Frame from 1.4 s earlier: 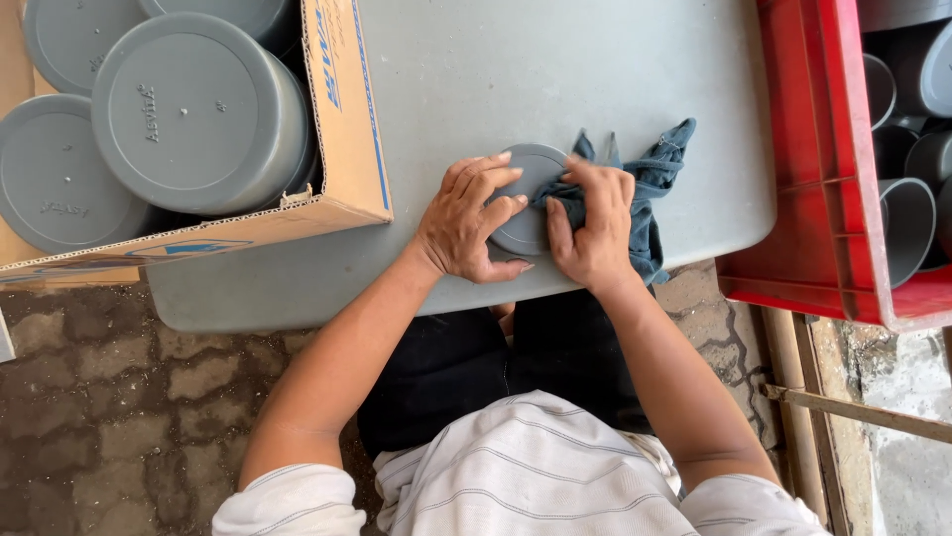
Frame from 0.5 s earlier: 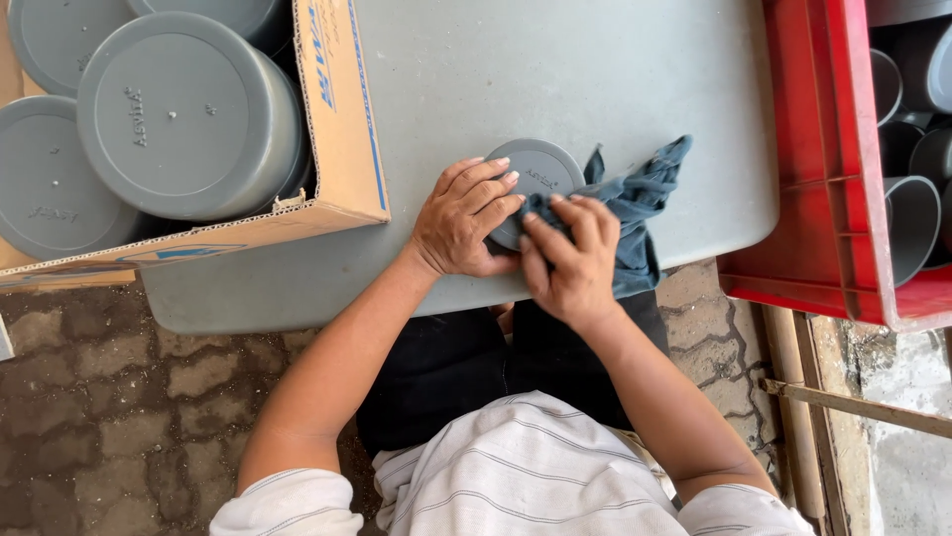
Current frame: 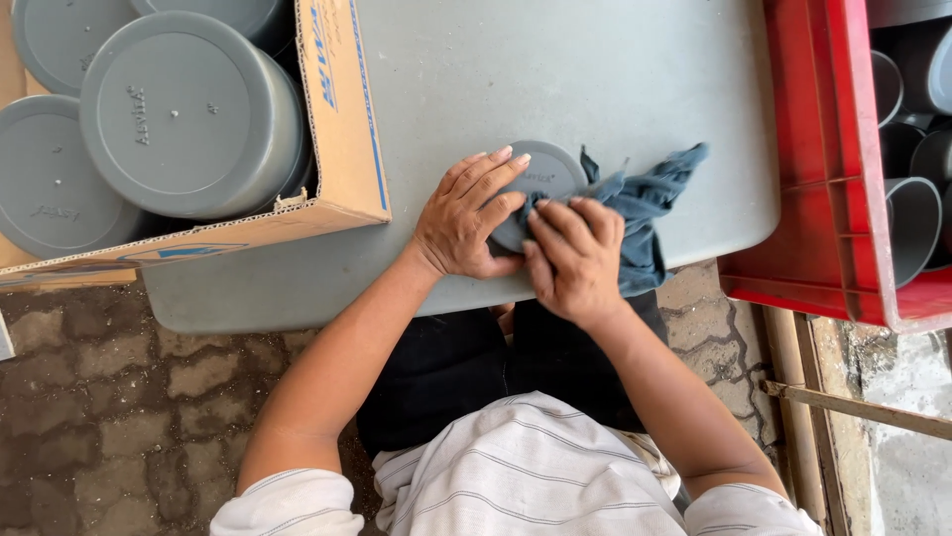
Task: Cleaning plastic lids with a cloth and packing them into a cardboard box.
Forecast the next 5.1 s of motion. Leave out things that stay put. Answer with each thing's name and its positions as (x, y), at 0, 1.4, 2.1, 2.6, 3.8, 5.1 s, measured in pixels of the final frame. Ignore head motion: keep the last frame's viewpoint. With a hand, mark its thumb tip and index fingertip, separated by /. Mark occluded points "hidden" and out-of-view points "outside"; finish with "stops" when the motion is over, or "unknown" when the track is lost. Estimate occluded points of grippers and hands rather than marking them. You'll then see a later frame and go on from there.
dark blue cloth: (637, 211) (646, 206) (655, 207) (658, 204) (649, 206) (664, 206)
left hand: (533, 242)/(521, 198) (534, 250)/(535, 191) (529, 246)/(535, 191) (536, 257)/(528, 202) (534, 266)/(535, 193) (539, 259)/(538, 198)
right hand: (526, 245)/(525, 218) (550, 216)/(547, 205) (556, 191)/(559, 181) (562, 192)/(562, 189) (550, 202)/(546, 196) (569, 197)/(567, 189)

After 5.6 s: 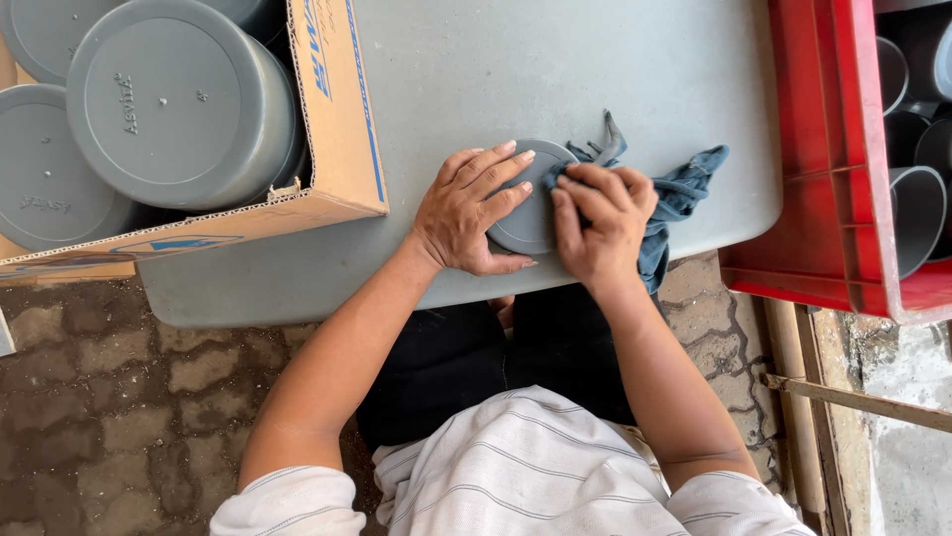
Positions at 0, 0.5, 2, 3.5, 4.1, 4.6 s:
round grey plastic lid: (531, 197) (531, 200) (519, 230) (517, 205) (522, 168) (519, 174)
dark blue cloth: (656, 201) (642, 215) (634, 229) (638, 219) (599, 199) (527, 209)
left hand: (540, 255)/(529, 190) (537, 252)/(527, 193) (528, 282)/(524, 223) (543, 265)/(518, 196) (553, 220)/(536, 161) (534, 211)/(506, 162)
right hand: (560, 194)/(558, 186) (536, 229)/(536, 219) (538, 260)/(535, 219) (539, 197)/(536, 195) (561, 271)/(611, 173) (534, 267)/(530, 223)

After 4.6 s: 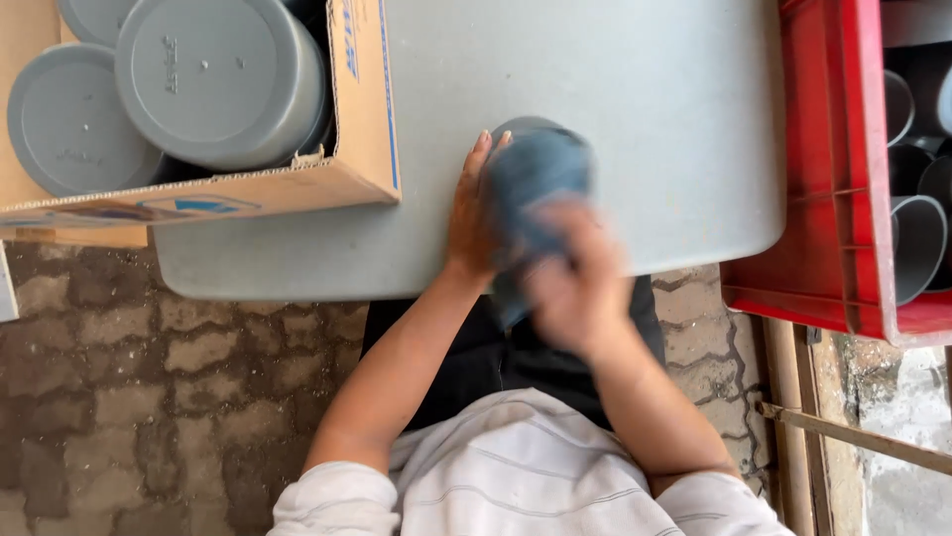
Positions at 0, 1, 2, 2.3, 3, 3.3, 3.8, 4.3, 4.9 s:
round grey plastic lid: (530, 170) (526, 173) (528, 173) (529, 173) (531, 176) (530, 185) (525, 172) (520, 173) (512, 180)
dark blue cloth: (535, 197) (578, 182) (562, 181) (566, 172) (568, 176) (565, 186) (570, 220) (572, 213) (570, 189)
left hand: (542, 208)/(517, 157) (548, 228)/(523, 150) (546, 225)/(518, 146) (546, 225)/(534, 147) (544, 221)/(536, 148) (528, 255)/(549, 146) (607, 103)/(609, 72) (597, 113)/(572, 126) (524, 134)/(540, 125)
right hand: (539, 254)/(538, 210) (627, 196)/(615, 161) (546, 196)/(569, 125) (538, 195)/(538, 160) (533, 198)/(535, 165) (529, 199)/(530, 172) (579, 177)/(585, 171) (571, 175)/(581, 158) (542, 184)/(542, 174)

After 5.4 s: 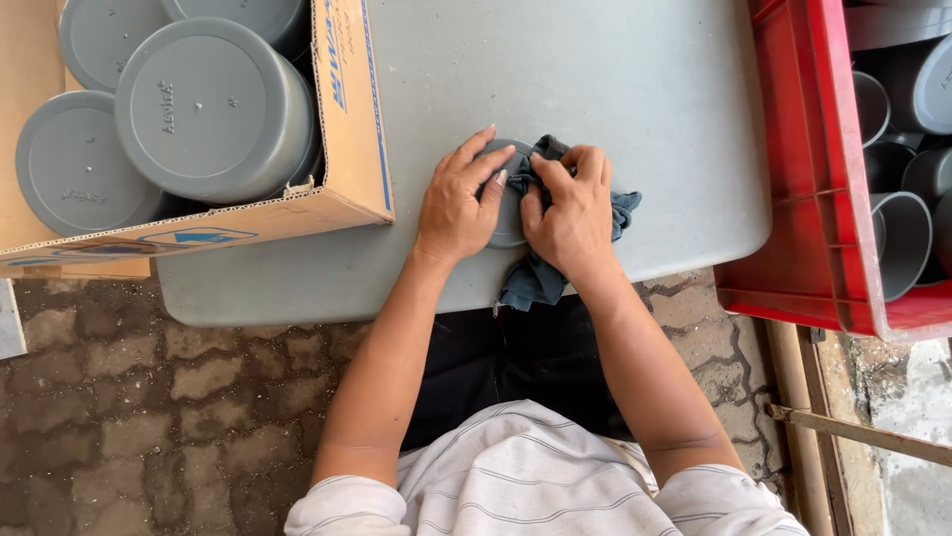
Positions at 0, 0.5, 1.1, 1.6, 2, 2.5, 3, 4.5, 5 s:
dark blue cloth: (559, 220) (559, 223) (564, 222) (553, 220) (546, 236) (554, 213) (555, 235) (568, 242) (563, 242)
left hand: (500, 173)/(512, 148) (516, 219)/(511, 156) (522, 233)/(502, 146) (526, 240)/(481, 154) (501, 230)/(483, 159) (512, 245)/(498, 183) (510, 252)/(488, 212) (522, 260)/(497, 204) (521, 259)/(500, 203)
right hand: (538, 186)/(535, 160) (524, 179)/(513, 148) (508, 191)/(520, 133) (512, 160)/(514, 118) (494, 225)/(498, 192) (520, 187)/(524, 150) (521, 173)/(524, 147) (545, 173)/(549, 160) (530, 187)/(534, 173)

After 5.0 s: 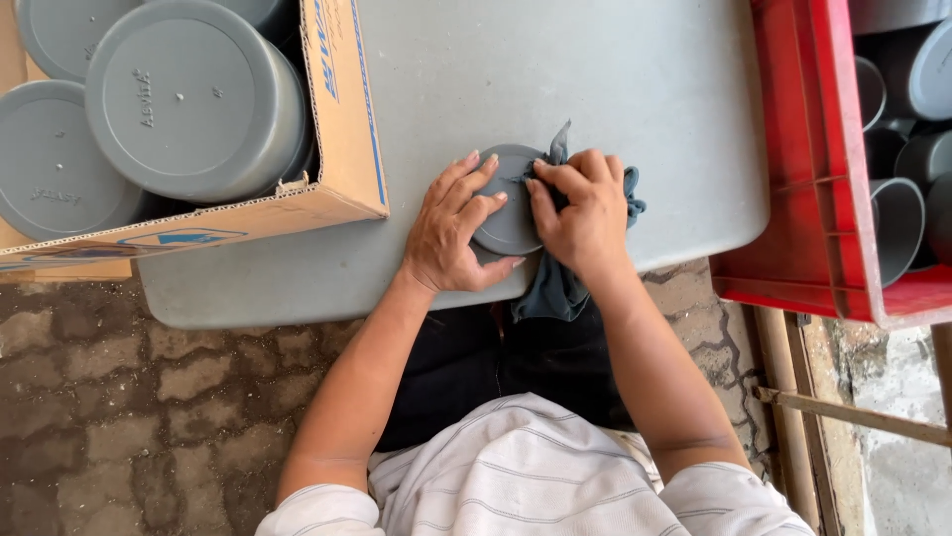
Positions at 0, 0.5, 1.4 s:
right hand: (534, 182)/(538, 168) (536, 197)/(545, 179) (509, 246)/(516, 229)

